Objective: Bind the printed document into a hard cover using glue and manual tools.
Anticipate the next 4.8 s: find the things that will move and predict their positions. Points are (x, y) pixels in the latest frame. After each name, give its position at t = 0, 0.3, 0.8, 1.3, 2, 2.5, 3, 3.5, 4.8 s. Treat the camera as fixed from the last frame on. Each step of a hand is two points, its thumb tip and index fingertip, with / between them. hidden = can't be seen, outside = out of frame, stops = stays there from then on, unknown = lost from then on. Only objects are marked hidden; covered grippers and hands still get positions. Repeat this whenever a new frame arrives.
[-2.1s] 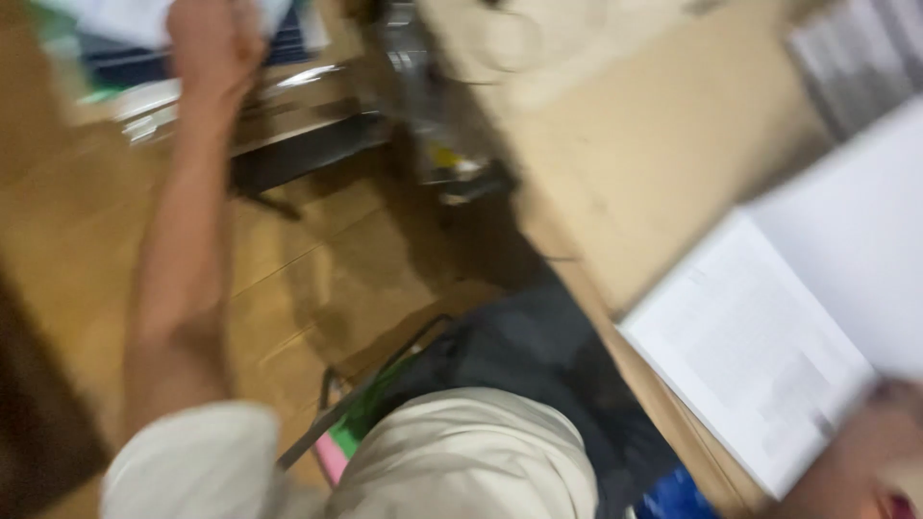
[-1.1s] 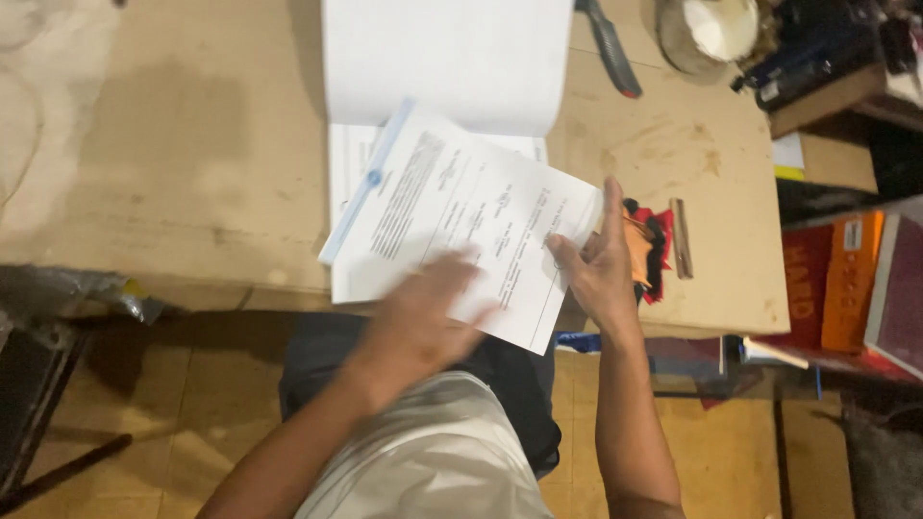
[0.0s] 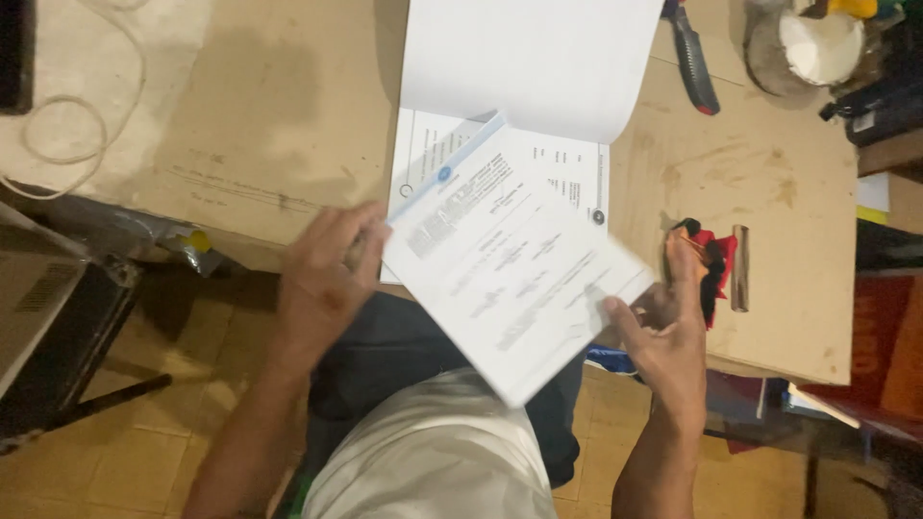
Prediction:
printed sheet with blue header: (516, 257) (491, 250) (535, 240) (523, 250) (524, 258) (518, 260) stops
left hand: (385, 232)/(383, 205) (499, 153)/(547, 118) (466, 254)/(473, 189) (418, 320)/(448, 283) (401, 309)/(439, 277) (398, 300)/(435, 286) stops
right hand: (609, 296)/(698, 233) (599, 280)/(725, 204) (638, 253)/(670, 214) (648, 293)/(667, 257) (635, 296)/(655, 277) (625, 297)/(642, 271) stops

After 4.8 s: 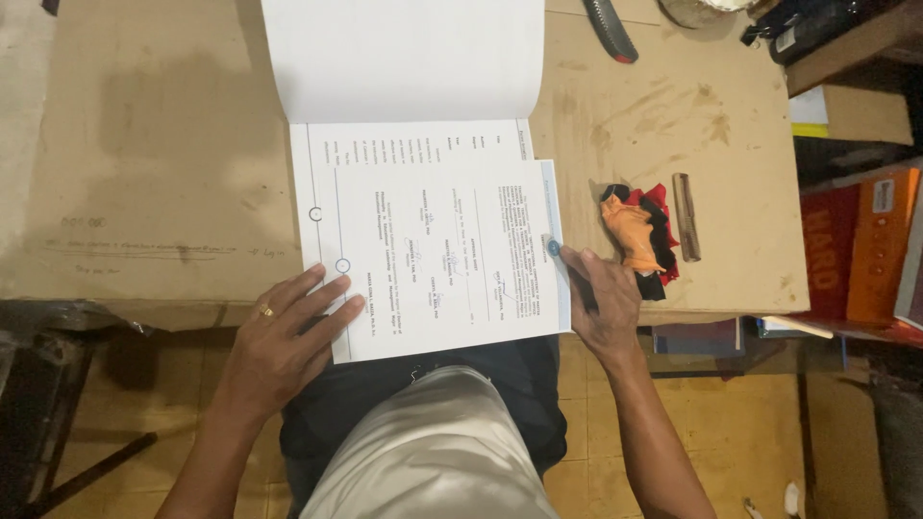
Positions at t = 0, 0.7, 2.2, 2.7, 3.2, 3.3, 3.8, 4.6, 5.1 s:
printed sheet with blue header: (448, 259) (446, 256) (444, 259) (443, 255) (442, 245) (440, 246) (432, 242) stops
left hand: (337, 329)/(364, 310) (338, 322)/(363, 305) (337, 331)/(364, 307) (338, 296)/(281, 215) (319, 216)/(296, 163) (321, 217)/(300, 165) (316, 208)/(302, 174) (322, 209)/(311, 187) (321, 209)/(312, 187)
right hand: (569, 273)/(582, 246) (572, 270)/(582, 244) (566, 223)/(599, 178) (581, 218)/(615, 167) (574, 219)/(602, 169) (559, 223)/(589, 168) (550, 217)/(578, 170) (574, 211)/(577, 181) (576, 210)/(577, 180)

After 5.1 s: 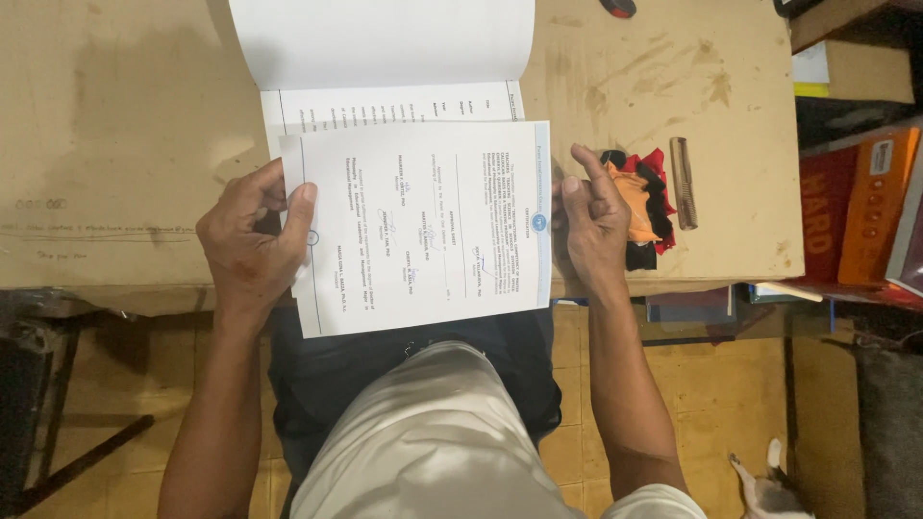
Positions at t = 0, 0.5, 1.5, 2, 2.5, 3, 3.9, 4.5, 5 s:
printed sheet with blue header: (421, 226) (422, 224) (426, 233) (428, 237) (427, 235) (424, 237) (392, 282) (411, 222) (417, 213)
left hand: (304, 188)/(293, 165) (304, 189)/(293, 166) (355, 348)/(343, 278) (331, 335)/(343, 285) (337, 323)/(352, 284) (334, 324)/(352, 285) (297, 330)/(289, 299) (294, 183)/(280, 156) (318, 156)/(275, 121)
right hand: (572, 181)/(573, 150) (572, 183)/(574, 151) (569, 205)/(583, 165) (571, 224)/(583, 188) (570, 220)/(578, 185) (571, 219)/(578, 186) (562, 265)/(579, 217) (544, 240)/(574, 192) (546, 227)/(576, 190)

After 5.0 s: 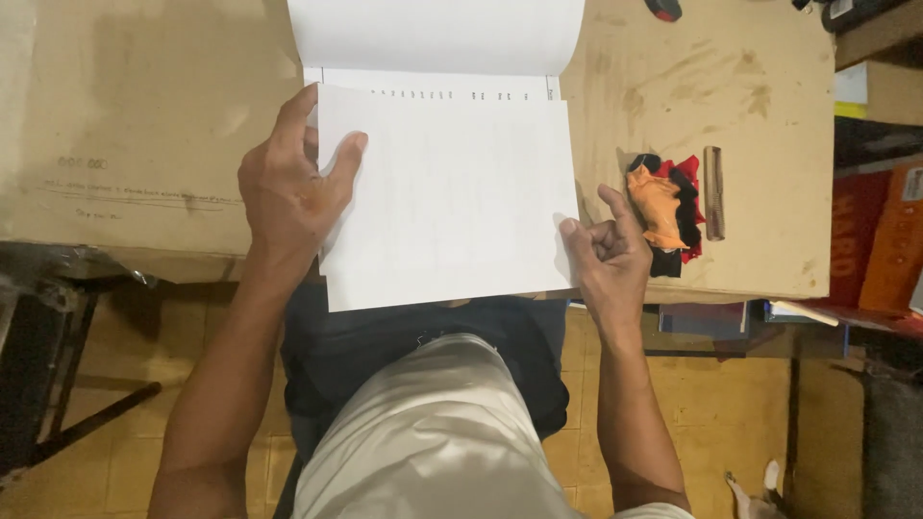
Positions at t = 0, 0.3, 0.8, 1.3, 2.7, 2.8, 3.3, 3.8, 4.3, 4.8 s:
printed sheet with blue header: (444, 199) (444, 192) (465, 162) (445, 208) (440, 179) (440, 179) (439, 178) (438, 174) (441, 174) (435, 161)
left hand: (352, 133)/(313, 94) (353, 127)/(308, 80) (337, 150)/(321, 139) (339, 127)/(293, 73) (331, 97)/(315, 73) (332, 96)/(315, 72) (323, 103)/(297, 73) (323, 102)/(313, 81) (328, 101)/(305, 68) (454, 271)/(454, 244)
right hand: (571, 223)/(604, 188) (574, 214)/(601, 182) (599, 220)/(643, 172) (575, 227)/(601, 187) (554, 152)/(582, 111) (554, 152)/(583, 111) (550, 151)/(581, 111) (547, 152)/(576, 112) (552, 153)/(581, 116) (550, 133)/(577, 98)

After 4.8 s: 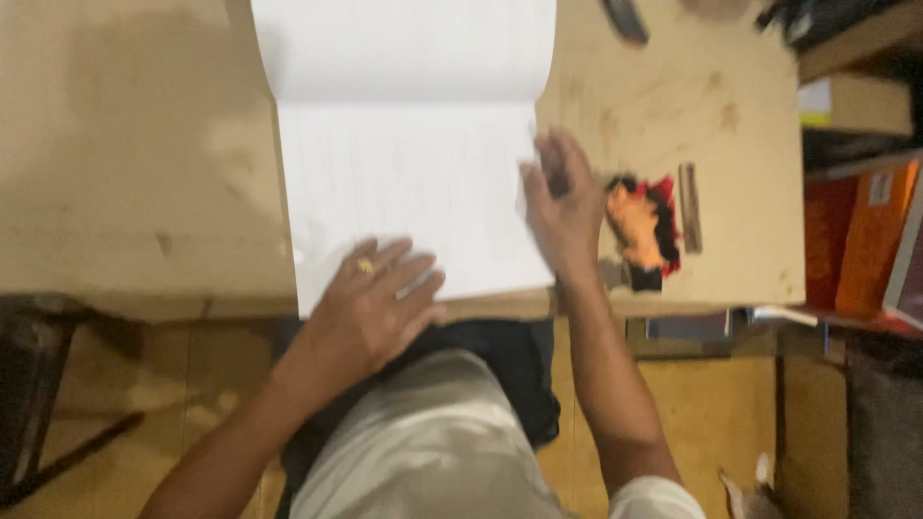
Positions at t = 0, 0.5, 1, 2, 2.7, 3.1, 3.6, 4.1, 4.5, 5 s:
printed sheet with blue header: (415, 202) (421, 200) (416, 200) (435, 187) (417, 209) (434, 195) (432, 193) (416, 211) (404, 209) (447, 262)
orange, red and black rag: (642, 229) (642, 229) (642, 229) (642, 229) (642, 229) (642, 229) (642, 229) (648, 237) (760, 230) (777, 241)
left hand: (439, 310)/(437, 285) (430, 310)/(433, 299) (417, 291)/(431, 283) (353, 325)/(348, 307) (360, 313)/(364, 298) (487, 303)/(497, 288) (322, 327)/(329, 314) (325, 334)/(335, 305) (322, 327)/(325, 305) (359, 302)/(402, 307)
right hand: (528, 169)/(552, 134) (470, 304)/(475, 275) (508, 298)/(511, 282) (441, 321)/(432, 300) (554, 293)/(547, 287) (553, 290)/(548, 280) (575, 288)/(572, 278) (650, 269)/(687, 248) (760, 262)/(803, 241) (619, 360)/(661, 254)

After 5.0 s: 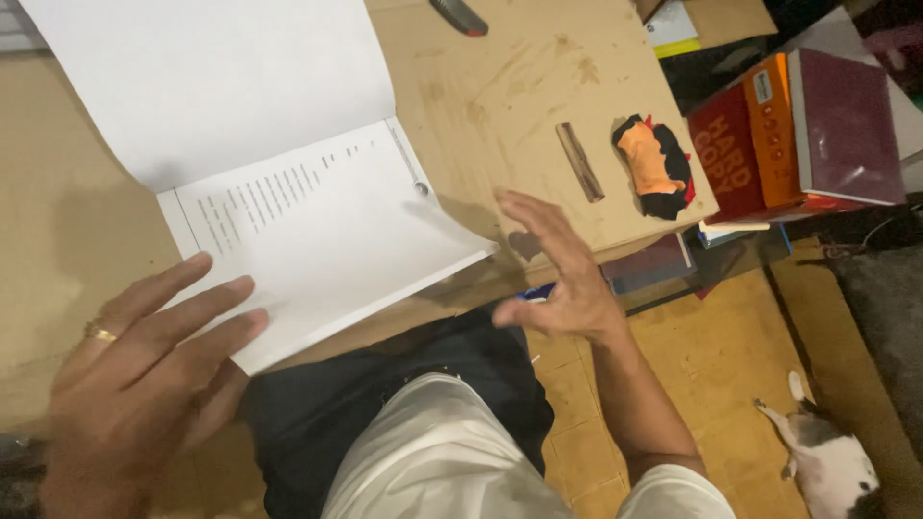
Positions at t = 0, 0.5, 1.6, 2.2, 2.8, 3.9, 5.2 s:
printed sheet with blue header: (353, 274) (475, 172) (512, 182) (523, 187) stops
short brown folding stick: (580, 160) (596, 155) (617, 131) stops
black and red utility knife: (459, 14) (459, 14) (459, 14) outside (561, 8) (580, 69) (588, 253)
long brown cardboard strip: hidden hidden hidden hidden hidden (459, 1) (462, 218)
left hand: (224, 326)/(257, 317) (516, 16)/(527, 23) (458, 177)/(452, 155) (371, 226)/(365, 194) (358, 227)/(362, 192) (418, 185)/(394, 133) (445, 252)/(453, 236)
right hand: (506, 306)/(511, 200) (604, 173)/(613, 144) (514, 46)/(510, 23) (423, 4)/outside (541, 12)/(544, 19) (554, 100)/(564, 104) (545, 270)/(550, 275)

